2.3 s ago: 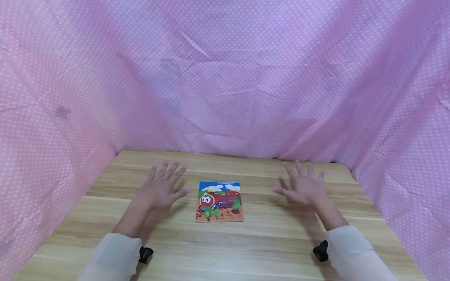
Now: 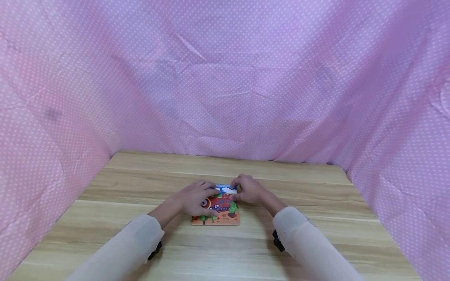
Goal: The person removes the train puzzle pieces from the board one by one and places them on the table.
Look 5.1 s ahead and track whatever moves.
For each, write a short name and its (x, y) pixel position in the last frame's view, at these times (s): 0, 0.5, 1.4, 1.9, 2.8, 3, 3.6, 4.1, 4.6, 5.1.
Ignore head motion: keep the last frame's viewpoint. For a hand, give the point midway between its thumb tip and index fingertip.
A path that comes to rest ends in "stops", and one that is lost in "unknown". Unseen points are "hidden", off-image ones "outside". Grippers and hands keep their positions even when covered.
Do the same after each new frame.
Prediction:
puzzle piece with white cloud and red patch: (229, 191) (230, 191) (230, 190) (227, 190) (235, 185) (242, 183) (268, 178) (287, 180) (293, 184) (291, 185)
right hand: (228, 195) (228, 195) (229, 194) (228, 190) (240, 183) (246, 180) (273, 175) (291, 178) (297, 182) (296, 181)

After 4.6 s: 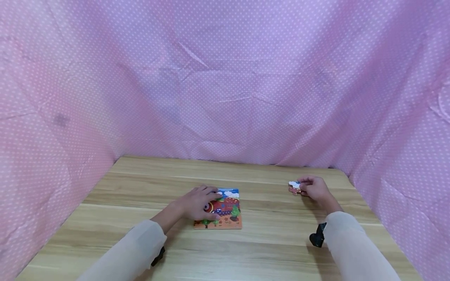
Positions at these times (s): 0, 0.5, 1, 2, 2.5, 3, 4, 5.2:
left hand: (220, 208) (219, 207) (218, 207) (217, 207) (213, 208) (208, 213) stops
right hand: (299, 186) (297, 184) (275, 182) (224, 200) (223, 202) (223, 202) (224, 201) (233, 192)

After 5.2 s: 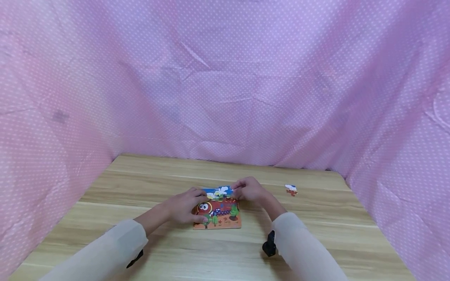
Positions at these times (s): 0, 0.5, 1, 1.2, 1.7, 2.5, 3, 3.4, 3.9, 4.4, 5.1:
puzzle piece with cloud and blue tabs: (224, 191) (247, 185) (269, 184) stops
left hand: (206, 212) (206, 212) (207, 211) (206, 211) (206, 211) (204, 206) (201, 203) stops
right hand: (232, 192) (256, 187) (276, 185) (279, 186) (283, 185) (253, 180) (229, 187) (212, 196) (205, 201) stops

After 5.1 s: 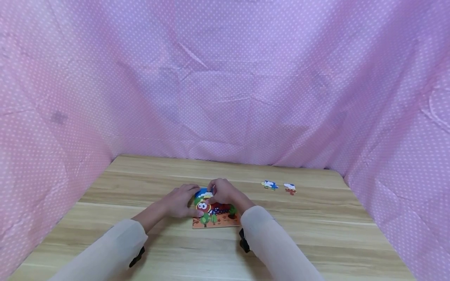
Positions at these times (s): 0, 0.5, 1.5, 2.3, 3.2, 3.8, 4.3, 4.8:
corner puzzle piece with blue sky and greenery: (204, 194) (204, 194) (204, 193) (204, 192) (216, 187) (233, 184) (251, 182) (256, 183)
right hand: (204, 199) (204, 199) (205, 196) (205, 191) (217, 184) (235, 181) (253, 179) (258, 181)

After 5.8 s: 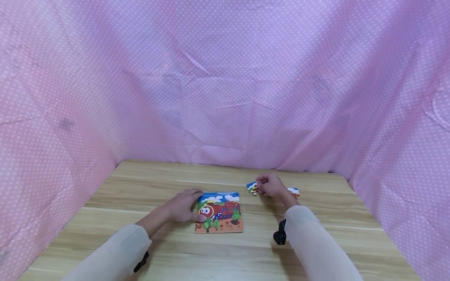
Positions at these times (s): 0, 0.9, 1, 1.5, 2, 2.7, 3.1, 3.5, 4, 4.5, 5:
right hand: (257, 184) (250, 189) (247, 191) (234, 204) (230, 212) (230, 213) (231, 213) (231, 214) (231, 213) (232, 210) (240, 202)

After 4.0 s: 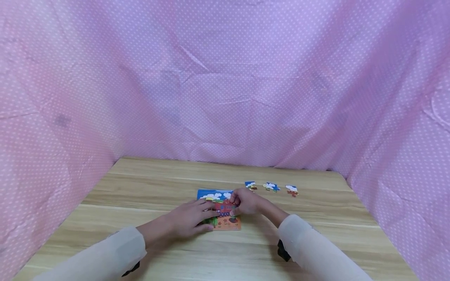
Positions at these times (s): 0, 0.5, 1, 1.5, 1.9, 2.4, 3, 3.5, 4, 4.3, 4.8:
red and green puzzle piece: (229, 208) (229, 207) (233, 204) (261, 199) (285, 201) (296, 204) stops
right hand: (229, 211) (230, 208) (238, 199) (266, 195) (290, 198) (300, 201) (300, 201) (299, 201) (294, 195) (285, 190) (272, 186)

